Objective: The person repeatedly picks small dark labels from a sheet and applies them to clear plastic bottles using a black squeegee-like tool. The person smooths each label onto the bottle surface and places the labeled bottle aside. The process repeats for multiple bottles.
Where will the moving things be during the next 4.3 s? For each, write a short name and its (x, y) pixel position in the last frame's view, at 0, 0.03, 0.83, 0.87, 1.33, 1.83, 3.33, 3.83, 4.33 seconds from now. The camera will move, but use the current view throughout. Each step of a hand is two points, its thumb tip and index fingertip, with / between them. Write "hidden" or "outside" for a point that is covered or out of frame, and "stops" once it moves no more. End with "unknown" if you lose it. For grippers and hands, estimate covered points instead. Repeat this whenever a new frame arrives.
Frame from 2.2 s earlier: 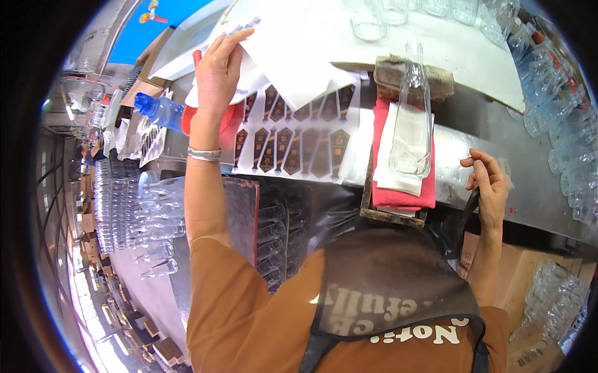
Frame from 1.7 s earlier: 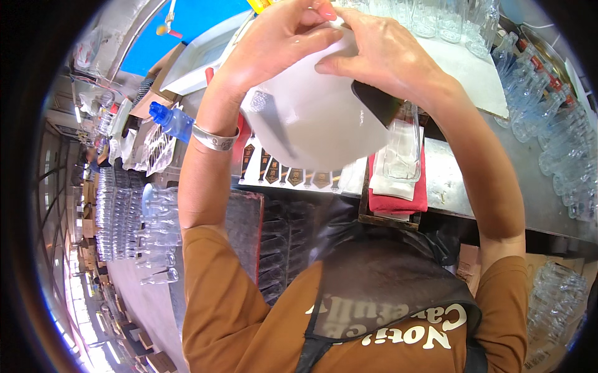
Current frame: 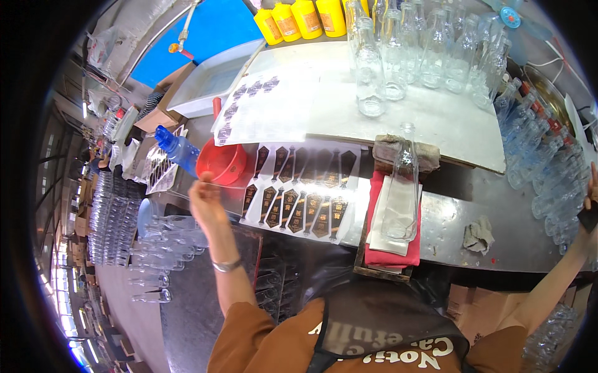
black squeegee: (589, 219) (585, 221) (541, 218) (540, 217) (404, 223) (434, 243) (455, 281) (422, 241) (430, 217)
dark tie-shaped label: hidden hidden (223, 167) (219, 164) (270, 144) hidden (299, 213) (403, 218) (406, 202)
small pale neck decal: hidden hidden hidden hidden (399, 162) (420, 203) (456, 259) (402, 197) (405, 156)
left hand: (201, 182)/(205, 176) (187, 181)/(191, 176) (216, 152)/(213, 157) (210, 150)/(208, 156) (261, 139)/(270, 132) (400, 228)/(400, 215) (293, 202)/(291, 197) (395, 220)/(377, 175) (403, 202)/(402, 165)
right hand: (597, 186)/(597, 170) (594, 186)/(596, 170) (555, 168)/(545, 158) (554, 168)/(543, 157) (381, 178)/(385, 149) (436, 199)/(433, 194) (457, 258)/(455, 253) (409, 200)/(407, 197) (419, 168)/(416, 175)

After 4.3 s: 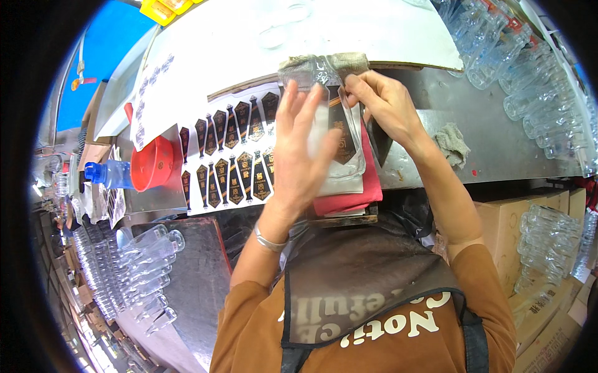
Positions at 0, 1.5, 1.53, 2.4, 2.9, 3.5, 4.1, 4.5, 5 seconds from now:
black squeegee: (378, 140) (370, 145) (370, 145) hidden hidden (392, 119) (332, 67) (335, 79) (338, 95)
small pale neck decal: (323, 76) (323, 76) (323, 77) (319, 64) (320, 65) (318, 69) (321, 67) (323, 66) (319, 69)
left hand: (335, 131)/(317, 87) (329, 126)/(323, 85) (329, 126)/(323, 85) (323, 143)/(313, 116) (328, 146)/(313, 117) (345, 151)/(314, 114) (349, 150)/(319, 112) (354, 179)/(304, 121) (354, 187)/(292, 119)
right hand: (343, 85)/(346, 94) (333, 80)/(337, 97) (333, 81)/(337, 97) (351, 143)/(352, 128) (349, 145)/(352, 128) (400, 105)/(392, 97) (335, 51)/(322, 32) (350, 200)/(331, 195) (349, 99)/(337, 83)

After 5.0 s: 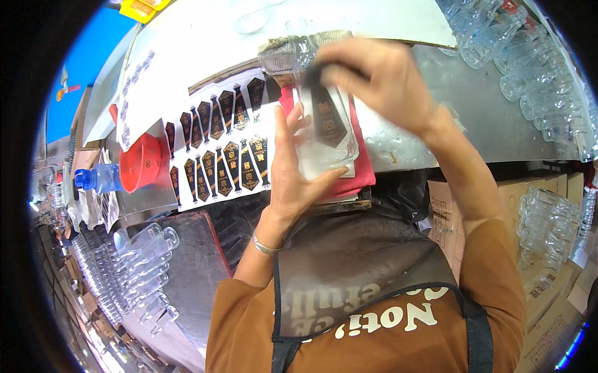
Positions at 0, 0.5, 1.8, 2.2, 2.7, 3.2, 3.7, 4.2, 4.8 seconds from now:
clear bottle: (324, 107) (324, 102) (325, 110) (323, 104) (323, 103) (323, 105) (333, 100) (331, 95) (331, 95)
black squeegee: (322, 75) (342, 29) (363, 112) (331, 51) (333, 64) (334, 78) (391, 158) (397, 174) (400, 183)
left hand: (345, 171)/(276, 103) (340, 168)/(286, 100) (294, 60)/(324, 76) (265, 94)/(280, 84) (337, 163)/(272, 111) (334, 163)/(275, 108) (352, 166)/(304, 102) (145, 129)/(119, 143) (129, 142)/(129, 140)
right hand: (335, 78)/(321, 62) (349, 28)/(340, 10) (313, 62)/(327, 86) (338, 46)/(324, 24) (330, 179)/(313, 172) (344, 80)/(336, 63) (379, 107)/(356, 128) (380, 131)/(381, 114) (383, 146)/(384, 116)

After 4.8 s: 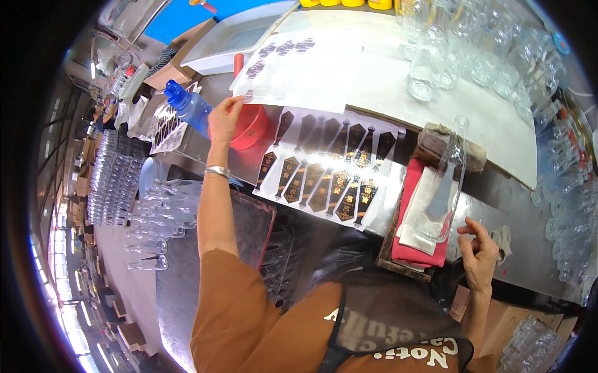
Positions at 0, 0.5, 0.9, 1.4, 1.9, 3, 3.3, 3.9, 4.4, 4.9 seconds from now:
clear bottle: (444, 185) (437, 183) (434, 181) (438, 182) (434, 184) (437, 185) (436, 191) (428, 185) (425, 191) (428, 174)
black squeegee: (456, 272) (444, 239) (447, 238) (460, 252) (447, 248) (480, 157) (440, 172) (470, 174) (447, 178) (427, 229)
clear barcode label: (245, 96) (452, 154) (450, 195) (447, 198) (443, 196) (443, 198) (447, 201) (435, 196) (437, 204) (435, 194)
left hand: (241, 101)/(239, 99) (441, 221)/(449, 169) (437, 210)/(455, 185) (433, 196)/(447, 173) (435, 203)/(447, 178) (421, 234)/(414, 172) (425, 233)/(406, 174) (409, 229)/(408, 175) (415, 237)/(417, 184) (460, 129)/(449, 100)
right hand: (458, 240)/(468, 218) (433, 239)/(456, 202) (435, 237)/(455, 200) (463, 208)/(456, 193) (445, 206)/(447, 188) (481, 159)/(483, 143) (449, 179)/(447, 172) (475, 177)/(477, 158) (457, 172)/(459, 157) (443, 248)/(443, 239)

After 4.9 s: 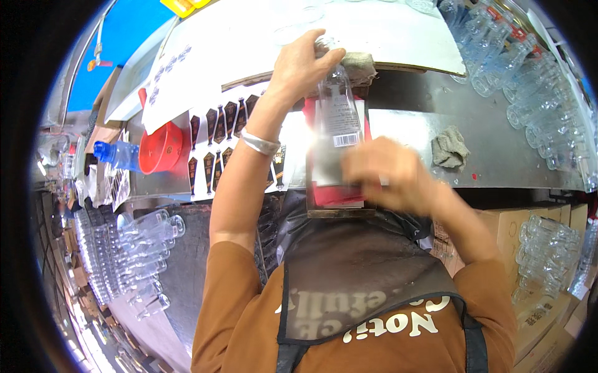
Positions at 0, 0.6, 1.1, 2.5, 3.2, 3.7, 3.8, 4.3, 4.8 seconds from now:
clear bottle: (338, 110) (164, 258) stops
clear bottle: hidden hidden hidden (323, 100) (335, 116) stops
black squeegee: (329, 165) (392, 129) (373, 110) (391, 121) (373, 196) (405, 190) (410, 189) (365, 202) (368, 178)
dark tie-shaped label: (208, 166) (208, 166) (208, 166) (208, 166) (208, 166) (208, 166) (208, 166) (197, 175) (327, 172)
left hand: (338, 50)/(318, 30) (139, 251)/(129, 248) (142, 257)/(136, 261) (327, 123)/(314, 88) (356, 194)/(350, 146) (243, 191)/(222, 170) (221, 200)/(205, 181) (173, 184)/(192, 164) (233, 155)/(261, 118)
right hand: (361, 178)/(351, 168) (405, 120)/(394, 99) (375, 97)/(361, 81) (352, 70)/(351, 51) (356, 168)/(361, 134) (397, 152)/(393, 132) (402, 150)/(396, 134) (344, 159)/(336, 137) (335, 161)/(329, 154)

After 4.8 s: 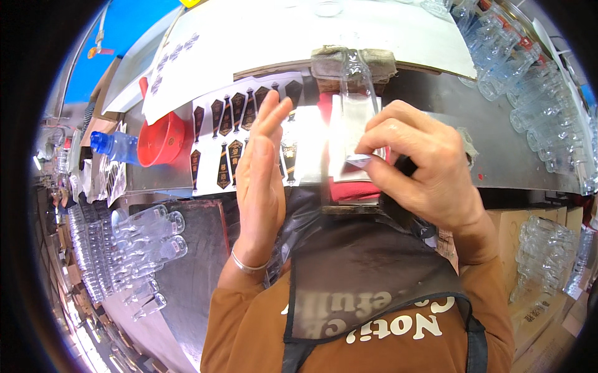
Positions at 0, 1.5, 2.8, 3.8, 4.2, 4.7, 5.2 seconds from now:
clear bottle: (359, 101) (359, 101) (360, 110) (362, 115) (361, 110) (355, 112) (358, 115)
black squeegee: (404, 168) (394, 170) (399, 178) (368, 61) (386, 94) (403, 131) (390, 119)
dark tie-shaped label: (359, 160) (363, 124) (365, 114) (368, 118) (372, 116) (367, 118) (367, 118)
left hand: (261, 135)/(289, 101) (356, 113)/(360, 75) (358, 132)/(335, 96) (361, 136)/(336, 98) (316, 86)/(318, 87) (347, 63)/(340, 90) (338, 69)/(357, 96)
right hand: (370, 149)/(366, 141) (371, 131)/(373, 101) (376, 137)/(373, 117) (376, 50)/(368, 35) (382, 182)/(368, 170) (400, 91)/(383, 107) (357, 78)/(368, 103)

